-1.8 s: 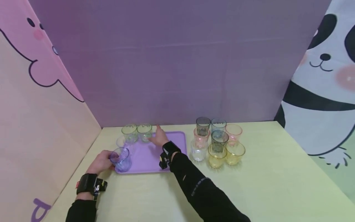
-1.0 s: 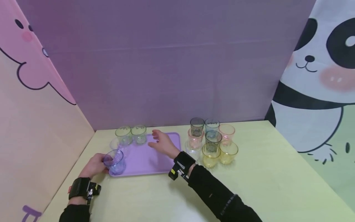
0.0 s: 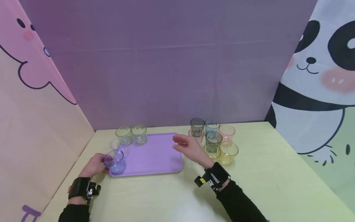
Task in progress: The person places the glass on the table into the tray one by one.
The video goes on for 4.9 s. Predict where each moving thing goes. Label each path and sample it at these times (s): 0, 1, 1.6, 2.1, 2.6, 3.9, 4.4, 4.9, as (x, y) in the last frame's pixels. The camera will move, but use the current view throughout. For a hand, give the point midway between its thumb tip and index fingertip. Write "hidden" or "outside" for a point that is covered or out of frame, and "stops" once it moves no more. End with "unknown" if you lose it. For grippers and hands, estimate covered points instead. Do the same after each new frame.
yellow glass: (229, 152) (229, 152) (229, 152) (228, 153) (227, 152) (231, 133) (211, 131) (184, 129)
right hand: (173, 142) (208, 135) (227, 142) (228, 149) (227, 149) (229, 126) (207, 126) (180, 125)

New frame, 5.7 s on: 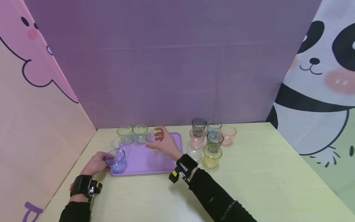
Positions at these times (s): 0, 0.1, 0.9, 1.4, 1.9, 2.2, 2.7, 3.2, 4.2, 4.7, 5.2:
yellow glass: (155, 140) (152, 143) (140, 148) (138, 146) stops
right hand: (151, 137) (149, 138) (139, 145) (139, 143) (138, 143) (138, 143) (139, 144) (143, 145) (161, 137) (190, 128) (212, 122)

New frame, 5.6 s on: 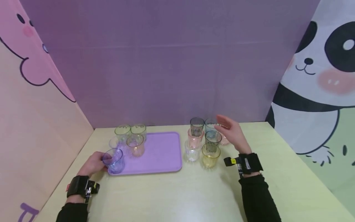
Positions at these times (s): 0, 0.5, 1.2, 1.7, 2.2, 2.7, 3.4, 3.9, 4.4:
pink glass: (224, 140) (224, 140) (225, 134) (226, 134) (231, 130) (229, 125) (205, 127) (183, 135) (169, 141)
right hand: (218, 121) (230, 124) (229, 130) (228, 131) (234, 124) (231, 117) (203, 120) (179, 131) (166, 137)

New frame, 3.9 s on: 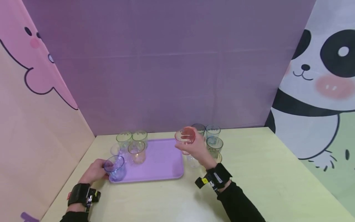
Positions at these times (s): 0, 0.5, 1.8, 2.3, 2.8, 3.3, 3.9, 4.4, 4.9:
pink glass: (186, 141) (172, 146) (141, 164) (138, 166) (136, 167) stops
right hand: (181, 137) (168, 142) (139, 163) (137, 165) (136, 165) (135, 166) (136, 167) (146, 163) (158, 153)

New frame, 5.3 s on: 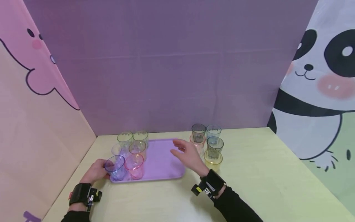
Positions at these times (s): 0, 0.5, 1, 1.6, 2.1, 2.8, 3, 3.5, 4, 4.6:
yellow glass: (213, 161) (213, 161) (213, 161) (211, 161) (213, 152) (210, 136) (203, 135) (179, 138) (162, 142) (158, 140)
right hand: (173, 145) (194, 141) (208, 151) (209, 160) (213, 149) (208, 132) (200, 131) (175, 133) (159, 137) (155, 136)

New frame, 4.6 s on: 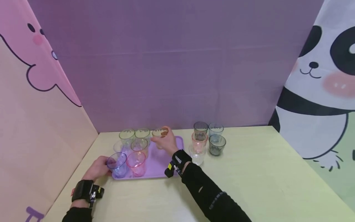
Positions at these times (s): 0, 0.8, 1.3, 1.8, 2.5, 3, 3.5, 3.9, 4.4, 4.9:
right hand: (157, 133) (160, 133) (158, 134) (158, 134) (160, 132) (165, 137) (171, 139) (183, 137) (193, 143) (192, 148)

